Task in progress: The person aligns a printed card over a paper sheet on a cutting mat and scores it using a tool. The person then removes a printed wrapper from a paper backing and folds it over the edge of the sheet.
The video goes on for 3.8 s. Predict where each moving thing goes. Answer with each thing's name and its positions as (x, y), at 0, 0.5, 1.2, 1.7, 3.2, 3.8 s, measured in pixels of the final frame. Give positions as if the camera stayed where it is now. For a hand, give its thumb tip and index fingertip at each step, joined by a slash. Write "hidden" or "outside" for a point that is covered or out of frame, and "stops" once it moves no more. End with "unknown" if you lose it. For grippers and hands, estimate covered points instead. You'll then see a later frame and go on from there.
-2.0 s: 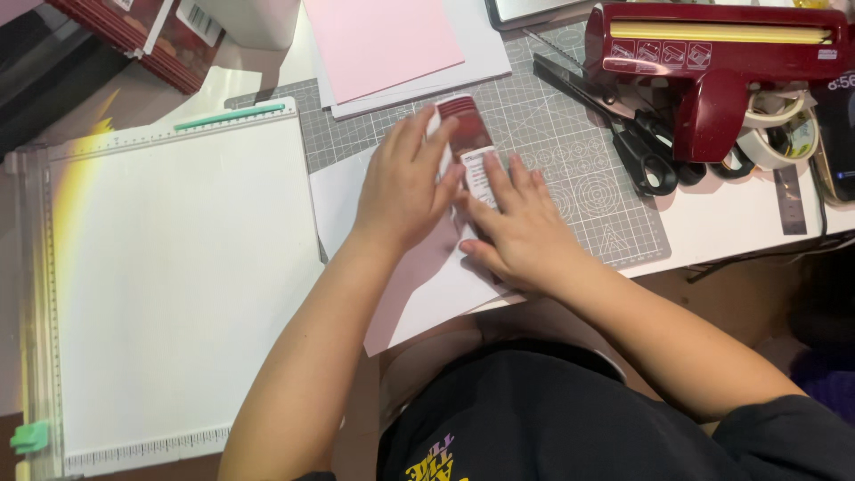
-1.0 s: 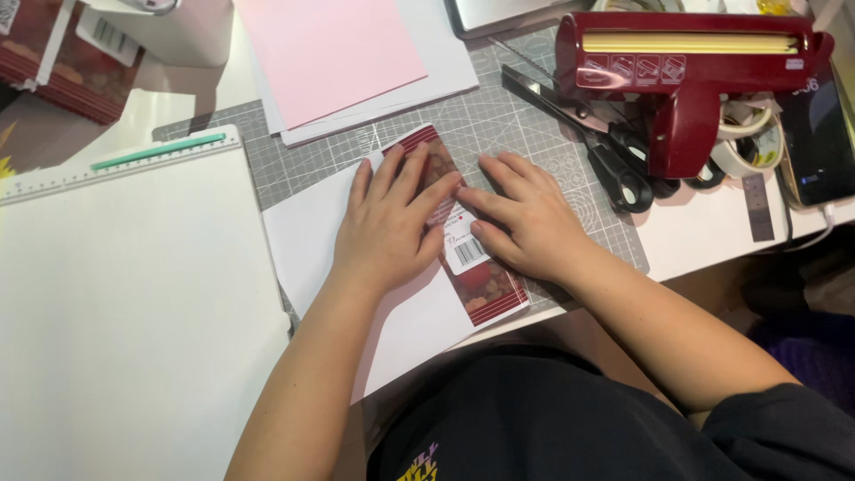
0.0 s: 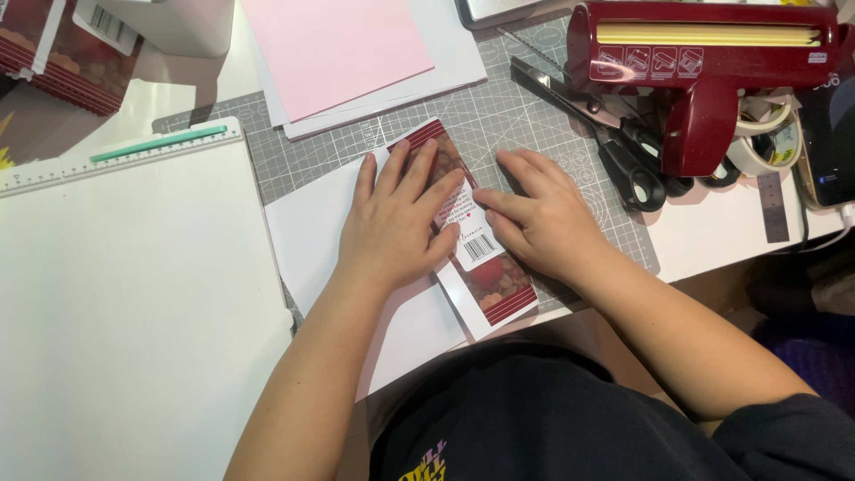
left hand: (450, 228)/(459, 174) (456, 227)/(444, 162) (458, 218)/(439, 156) (460, 217)/(440, 159) (470, 236)/(440, 155) (474, 236)/(436, 149)
right hand: (488, 209)/(478, 193) (468, 177)/(457, 150) (451, 160)/(458, 91) (508, 270)/(508, 171) (449, 173)/(441, 125) (446, 141)/(473, 148)

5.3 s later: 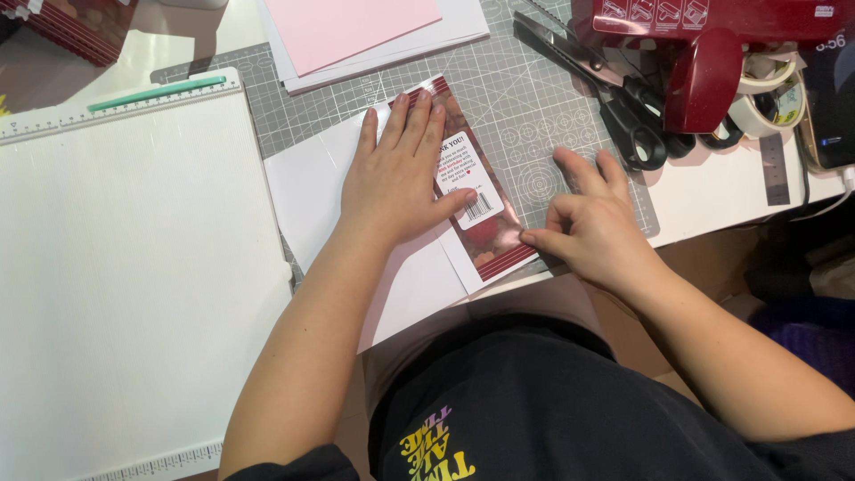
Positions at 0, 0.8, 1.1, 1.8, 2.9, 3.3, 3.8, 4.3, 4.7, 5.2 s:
red printed wrapper sheet with white back: (405, 208) (403, 212) (400, 211) (401, 211) (402, 210) (403, 209) (399, 210) (439, 167) (414, 189) (453, 190)
left hand: (476, 192)/(439, 106) (476, 193)/(439, 107) (473, 193)/(438, 110) (475, 194)/(436, 110) (477, 186)/(469, 125) (466, 167)/(465, 122) (453, 157)/(453, 114) (353, 130)/(302, 72) (342, 211)/(276, 155) (352, 183)/(370, 145)
right hand: (528, 237)/(559, 244) (493, 313)/(487, 222) (471, 270)/(469, 172) (478, 222)/(464, 134) (484, 202)/(509, 127) (479, 195)/(502, 135) (472, 172)/(495, 114) (536, 137)/(565, 79) (508, 164)/(529, 109) (440, 248)/(413, 217)

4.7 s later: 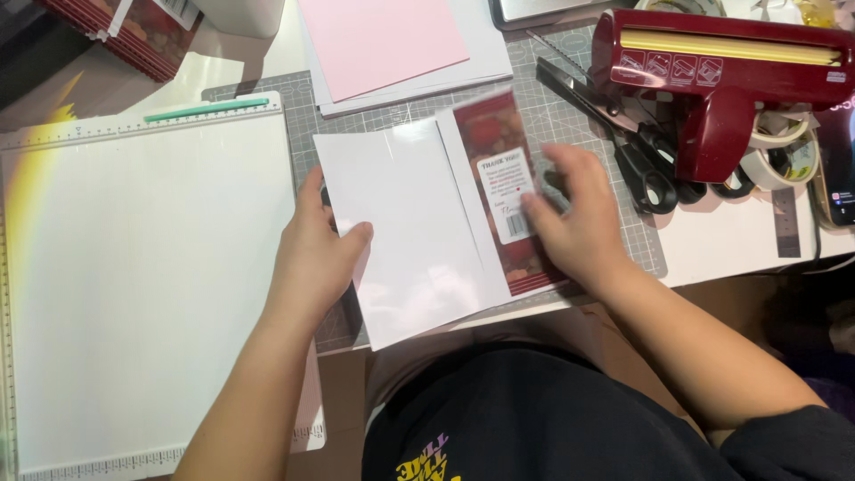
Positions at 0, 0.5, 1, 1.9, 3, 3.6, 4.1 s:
red printed wrapper sheet with white back: (434, 214) (471, 218) (481, 217) (484, 221) (485, 216) (480, 217) (478, 223)
left hand: (366, 229)/(311, 173) (379, 206)/(398, 171) (496, 257)/(466, 187) (415, 172)/(408, 132) (403, 140)/(385, 90) (427, 233)/(383, 162) (439, 316)/(392, 228)
right hand: (525, 197)/(549, 148) (454, 271)/(431, 239) (487, 186)/(487, 144) (464, 213)/(460, 167) (461, 197)/(461, 150) stops

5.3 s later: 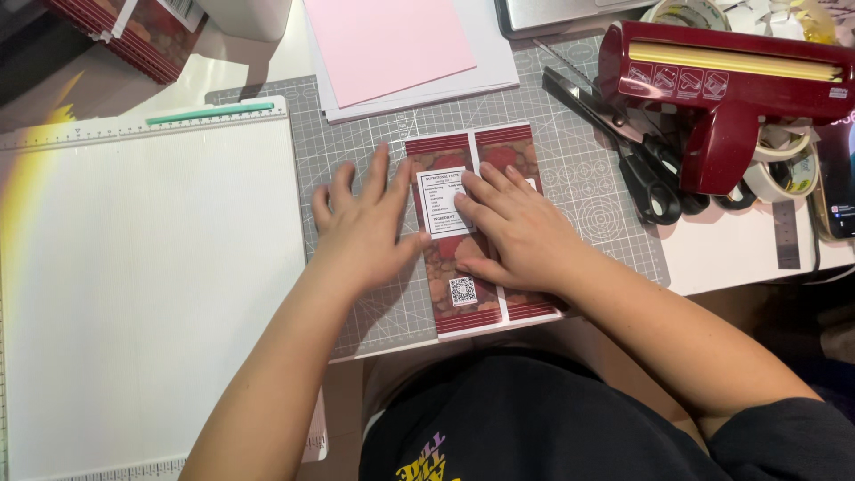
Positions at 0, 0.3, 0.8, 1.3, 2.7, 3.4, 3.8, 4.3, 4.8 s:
red printed wrapper sheet with white back: (485, 228) (483, 228) (482, 222) (458, 230) (467, 228) (462, 239) stops
left hand: (426, 241)/(402, 162) (411, 159)/(380, 89) (412, 161)/(394, 152) (365, 236)/(343, 207) (379, 262)/(376, 222) (503, 344)/(480, 290) (431, 351)/(405, 306) (416, 332)/(357, 283) (484, 287)/(428, 221)
right hand: (461, 264)/(454, 198) (461, 263)/(455, 195) (467, 238)/(454, 184) (441, 290)/(437, 260) (538, 334)/(534, 322) (494, 332)/(490, 298) (493, 336)/(492, 298) (482, 320)/(488, 294) (457, 359)/(450, 287)

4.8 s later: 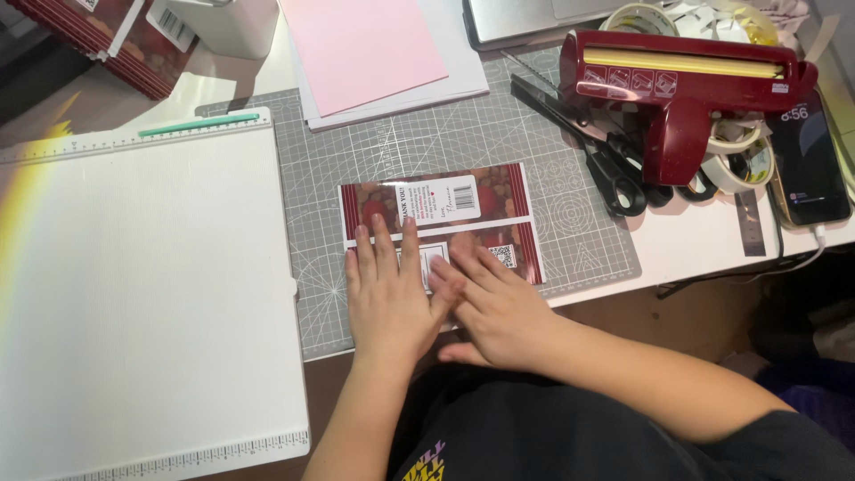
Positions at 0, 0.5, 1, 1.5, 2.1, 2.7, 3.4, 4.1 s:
red printed wrapper sheet with white back: (441, 235) (435, 232) (431, 236) (435, 233) (434, 232) (423, 207) (427, 222) (424, 219)
white tape roll: (739, 163) (739, 163) (739, 163) (735, 169) (776, 162) (655, 225) (627, 230) outside
left hand: (461, 279)/(407, 218) (457, 275)/(404, 218) (456, 273)/(411, 213) (501, 275)/(468, 215) (557, 281)/(515, 203) (506, 278)/(476, 231) (575, 270)/(558, 210) (664, 257)/(673, 218)
right hand: (438, 351)/(428, 280) (538, 352)/(537, 279) (689, 198)/(698, 186) (722, 170)/(724, 153) (806, 173)/(783, 144) (712, 225)/(677, 223) (677, 253)/(651, 241) (783, 229)/outside

